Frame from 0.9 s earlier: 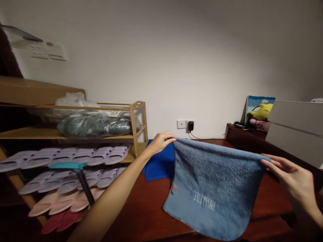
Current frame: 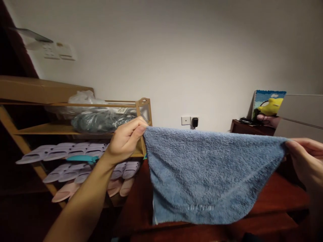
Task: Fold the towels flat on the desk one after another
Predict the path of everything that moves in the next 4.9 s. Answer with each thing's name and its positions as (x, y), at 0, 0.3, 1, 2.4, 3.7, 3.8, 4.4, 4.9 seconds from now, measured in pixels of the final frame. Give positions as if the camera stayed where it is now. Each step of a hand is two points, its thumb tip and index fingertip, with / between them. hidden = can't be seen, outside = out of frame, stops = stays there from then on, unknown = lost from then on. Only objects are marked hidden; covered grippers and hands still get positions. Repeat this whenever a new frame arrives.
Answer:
grey-blue HAPPY LIFE towel: (207, 175) (198, 196) (184, 197) (182, 184) stops
left hand: (147, 126)/(148, 136) (121, 138)/(126, 156) (152, 155)/(147, 161) (158, 153)/(157, 151) (173, 171)/(173, 160) (172, 176)/(174, 164) (162, 222)/(169, 196) outside/(165, 209)

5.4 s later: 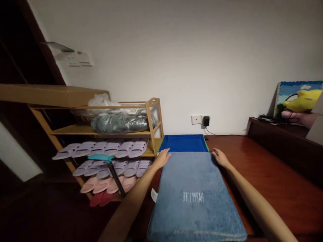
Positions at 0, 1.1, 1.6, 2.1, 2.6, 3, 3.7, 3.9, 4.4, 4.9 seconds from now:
grey-blue HAPPY LIFE towel: (193, 190) (191, 184) (188, 165) (186, 147) (185, 148) (185, 151) (186, 154) (187, 158) (195, 186) (196, 192)
dark blue towel with green trim: (184, 144) (184, 144) (184, 144) (184, 144) (184, 144) (184, 144) (184, 144) (183, 182) (158, 169) (185, 154)
left hand: (170, 154)/(171, 150) (166, 145)/(163, 144) (164, 131)/(162, 132) (161, 119)/(160, 119) (167, 128)/(165, 123) (173, 136)/(169, 128) (177, 149)/(175, 145) (178, 152)/(175, 148) (180, 179)/(177, 168) (185, 161)/(183, 154)
right hand: (213, 152)/(211, 149) (211, 145)/(215, 148) (210, 132)/(214, 135) (207, 118)/(211, 120) (202, 130)/(203, 123) unknown

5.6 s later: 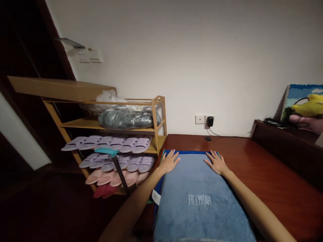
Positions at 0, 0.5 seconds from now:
left hand: (180, 159)/(179, 153) (171, 187)/(174, 173)
right hand: (206, 161)/(207, 154) (221, 192)/(218, 176)

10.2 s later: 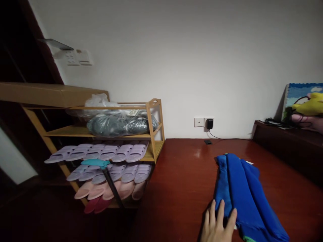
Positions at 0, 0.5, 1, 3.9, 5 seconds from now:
bright blue towel with white tag: (222, 188) (222, 188) (223, 190) (215, 219) (232, 220)
left hand: (236, 239)/(235, 211) (233, 231)/(234, 212) outside/(235, 212) outside outside/(229, 215)

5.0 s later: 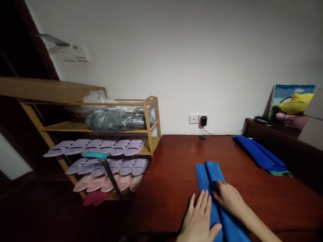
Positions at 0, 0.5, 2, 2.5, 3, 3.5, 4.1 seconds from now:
bright blue towel with white tag: (216, 200) (227, 201) (194, 192) (198, 193) (197, 195) (189, 193) (192, 196)
left hand: (221, 228)/(213, 196) (220, 225)/(213, 195) (189, 204)/(186, 184) (186, 205)/(184, 185) (159, 222)/(166, 200) (144, 227)/(151, 222) (155, 196)/(158, 189)
right hand: (216, 189)/(216, 187) (248, 188)/(249, 190) (202, 186)/(204, 173) (231, 185)/(220, 175) (213, 177)/(213, 164) (200, 169)/(200, 158) (178, 180)/(182, 188)

